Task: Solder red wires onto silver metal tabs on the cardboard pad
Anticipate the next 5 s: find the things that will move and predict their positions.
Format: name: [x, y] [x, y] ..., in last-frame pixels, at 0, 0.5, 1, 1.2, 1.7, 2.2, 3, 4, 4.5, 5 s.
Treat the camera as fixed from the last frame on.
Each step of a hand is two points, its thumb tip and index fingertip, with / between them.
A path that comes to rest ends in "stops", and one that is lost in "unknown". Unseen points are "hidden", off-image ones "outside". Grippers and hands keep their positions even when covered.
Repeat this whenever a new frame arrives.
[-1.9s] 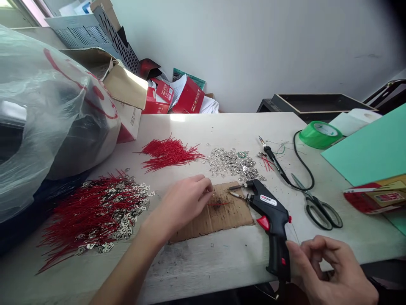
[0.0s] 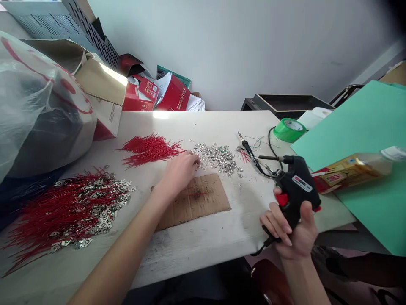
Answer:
black soldering gun with red trigger: [299, 189] [285, 187] [283, 185] [282, 185] [280, 184] [281, 185] [281, 185] [282, 187] [278, 189] [265, 194]
small silver metal tab: hidden [199, 162] hidden hidden hidden [213, 189] stops
left hand: [195, 163]/[198, 166] [195, 163]/[196, 167] [206, 177]/[207, 181] [211, 184]/[211, 188] [213, 186]/[215, 190] [212, 189]/[209, 193] [212, 189]/[209, 192] [191, 195]/[190, 201] [190, 196]/[192, 200] [192, 193]/[198, 196]
right hand: [302, 197]/[277, 194] [290, 198]/[268, 196] [288, 197]/[268, 196] [287, 196]/[268, 195] [287, 197]/[267, 196] [286, 198]/[267, 195] [285, 199]/[266, 199] [281, 201]/[270, 207] [277, 202]/[261, 204] [261, 207]/[253, 216]

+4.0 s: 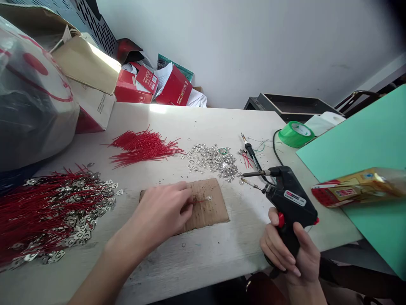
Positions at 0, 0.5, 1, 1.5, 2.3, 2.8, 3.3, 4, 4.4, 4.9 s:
black soldering gun with red trigger: [292, 204] [288, 205] [273, 210] [275, 210] [276, 213] [267, 218] [264, 219] [260, 218] stops
left hand: [186, 203]/[184, 210] [184, 205]/[187, 210] [187, 201]/[194, 204] [190, 200]/[198, 203] [190, 202]/[198, 204] [189, 203]/[196, 205] stops
right hand: [289, 218]/[276, 225] [284, 219]/[265, 220] [265, 224]/[255, 232] [267, 223]/[253, 234] [271, 225]/[259, 217] [260, 228]/[251, 224] [258, 229]/[248, 228] [254, 226]/[245, 228] stops

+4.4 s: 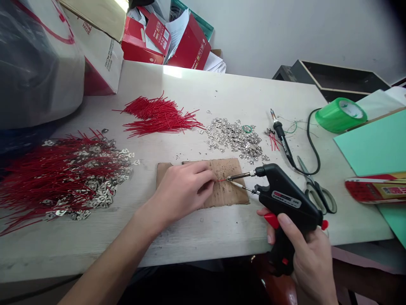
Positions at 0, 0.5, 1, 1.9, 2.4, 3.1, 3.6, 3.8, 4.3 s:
right hand: [278, 210]/[266, 212] [278, 210]/[265, 213] [277, 211]/[269, 218] [278, 211]/[267, 213] [279, 212]/[268, 214] [279, 211]/[269, 214] [278, 213]/[272, 216] [277, 211]/[274, 221] [278, 211]/[268, 213]

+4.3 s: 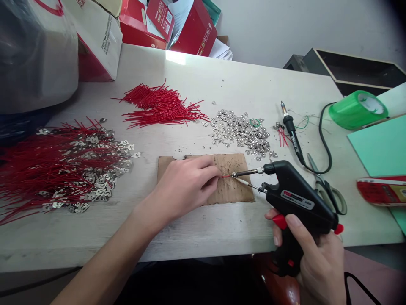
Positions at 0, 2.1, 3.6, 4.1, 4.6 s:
black soldering gun with red trigger: [298, 206] hidden hidden [309, 203] [314, 203]
left hand: [214, 175]/[217, 179] [208, 179]/[206, 181] [165, 118]/[170, 119] [213, 148]/[215, 143] [210, 140]/[213, 140]

